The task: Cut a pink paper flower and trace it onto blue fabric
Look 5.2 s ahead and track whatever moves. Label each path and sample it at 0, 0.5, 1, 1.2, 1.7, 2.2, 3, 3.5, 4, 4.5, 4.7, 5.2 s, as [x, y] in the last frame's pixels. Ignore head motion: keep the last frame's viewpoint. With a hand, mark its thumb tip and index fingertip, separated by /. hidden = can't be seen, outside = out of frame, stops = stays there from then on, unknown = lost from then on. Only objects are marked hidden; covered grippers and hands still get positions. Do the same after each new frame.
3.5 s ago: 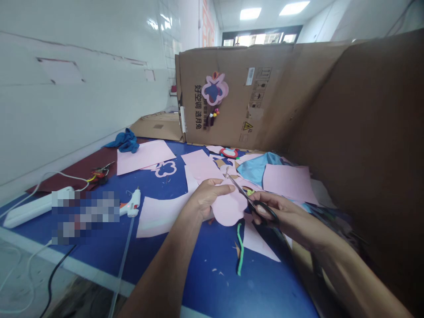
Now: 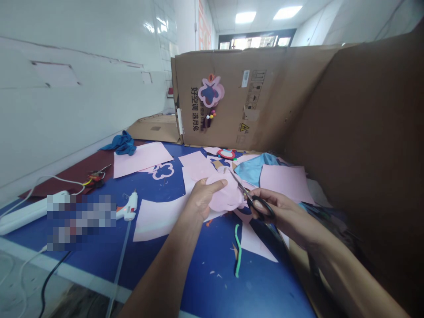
pink paper flower cutout: [225, 192] [225, 191] [226, 191] [226, 190] [227, 193] [227, 192] [227, 190] [230, 177] [224, 178] stops
black-handled scissors: [246, 193] [246, 193] [247, 193] [248, 192] [249, 192] [249, 192] [250, 192] [253, 186] [249, 187] stops
left hand: [229, 182]/[225, 176] [228, 182]/[223, 177] [230, 182]/[226, 177] [232, 182]/[226, 177] [233, 184]/[227, 179] [233, 185]/[227, 178] [231, 183]/[230, 179] [233, 178]/[229, 174] [227, 177]/[220, 173] stops
right hand: [253, 201]/[249, 204] [253, 202]/[249, 205] [252, 200]/[248, 202] [253, 200]/[248, 203] [252, 199]/[247, 201] [254, 199]/[249, 203] [255, 199]/[251, 202] [256, 191]/[252, 193] [252, 193]/[248, 197] stops

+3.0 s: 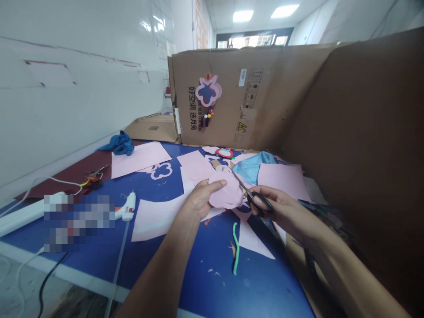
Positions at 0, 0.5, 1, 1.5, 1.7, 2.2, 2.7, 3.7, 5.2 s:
pink paper flower cutout: [225, 189] [227, 176] [222, 177] stops
left hand: [229, 182]/[228, 178] [231, 177]/[227, 174] [224, 176]/[218, 172] stops
right hand: [252, 197]/[248, 201] [254, 189]/[249, 192] [249, 191]/[245, 196] [248, 192]/[243, 194] [250, 192]/[244, 194] [251, 192]/[246, 194] [249, 192]/[244, 193] [249, 194]/[246, 197] [249, 195]/[246, 196]

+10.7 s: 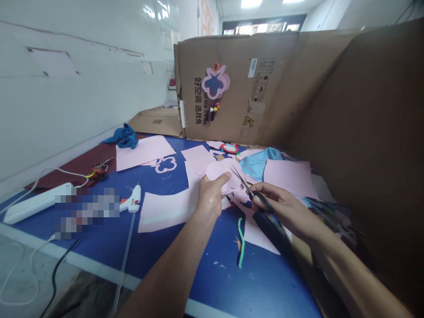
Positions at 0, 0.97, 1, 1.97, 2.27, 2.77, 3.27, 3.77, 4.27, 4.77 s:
left hand: [234, 173]/[225, 166] [233, 173]/[226, 167] [233, 173]/[226, 168] [237, 175]/[232, 172] stops

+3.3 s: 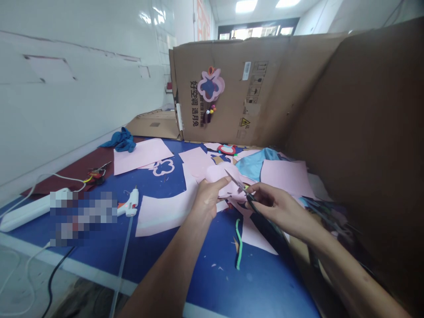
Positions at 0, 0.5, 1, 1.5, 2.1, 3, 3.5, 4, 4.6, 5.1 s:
pink paper flower cutout: [223, 179] [222, 178] [222, 179] [223, 178] [222, 179] [223, 180] [223, 180] [227, 186] [229, 186] [231, 186]
right hand: [246, 200]/[246, 198] [247, 201]/[245, 200] [247, 201]/[245, 199] [247, 200]/[245, 200] [248, 200]/[245, 198] [247, 195]/[245, 196] [250, 195]/[246, 195] [254, 199]/[249, 199] [254, 199]/[249, 198] [257, 195]/[250, 196]

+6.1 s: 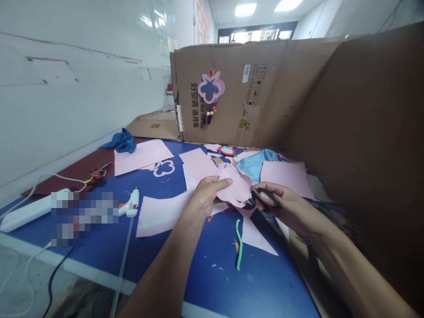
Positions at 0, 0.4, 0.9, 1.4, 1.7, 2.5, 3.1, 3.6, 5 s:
left hand: [236, 180]/[233, 183] [235, 180]/[232, 183] [234, 177]/[231, 179] [235, 179]/[231, 180] [235, 179]/[231, 180] [233, 178]/[231, 179] [234, 179]/[231, 180] [231, 180]/[230, 180] [228, 172]/[225, 172]
right hand: [259, 194]/[252, 195] [258, 194]/[252, 194] [256, 196]/[250, 196] [253, 199]/[247, 199] [252, 198]/[247, 198] [251, 199]/[246, 200] [250, 198]/[246, 200] [250, 199]/[245, 200] [251, 194]/[246, 194]

